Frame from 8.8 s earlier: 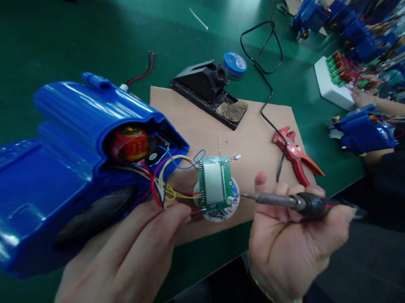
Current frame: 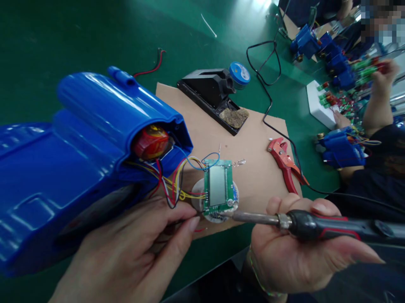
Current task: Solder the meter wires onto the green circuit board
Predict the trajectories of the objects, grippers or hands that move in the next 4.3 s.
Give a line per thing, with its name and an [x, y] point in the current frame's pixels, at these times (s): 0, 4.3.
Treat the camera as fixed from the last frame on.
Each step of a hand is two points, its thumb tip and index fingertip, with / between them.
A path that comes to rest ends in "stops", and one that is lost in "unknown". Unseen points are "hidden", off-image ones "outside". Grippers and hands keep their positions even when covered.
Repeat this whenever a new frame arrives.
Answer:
red and black meter wires: [195, 221] [203, 218]
left hand: [195, 223]/[196, 219] [212, 243]/[204, 246]

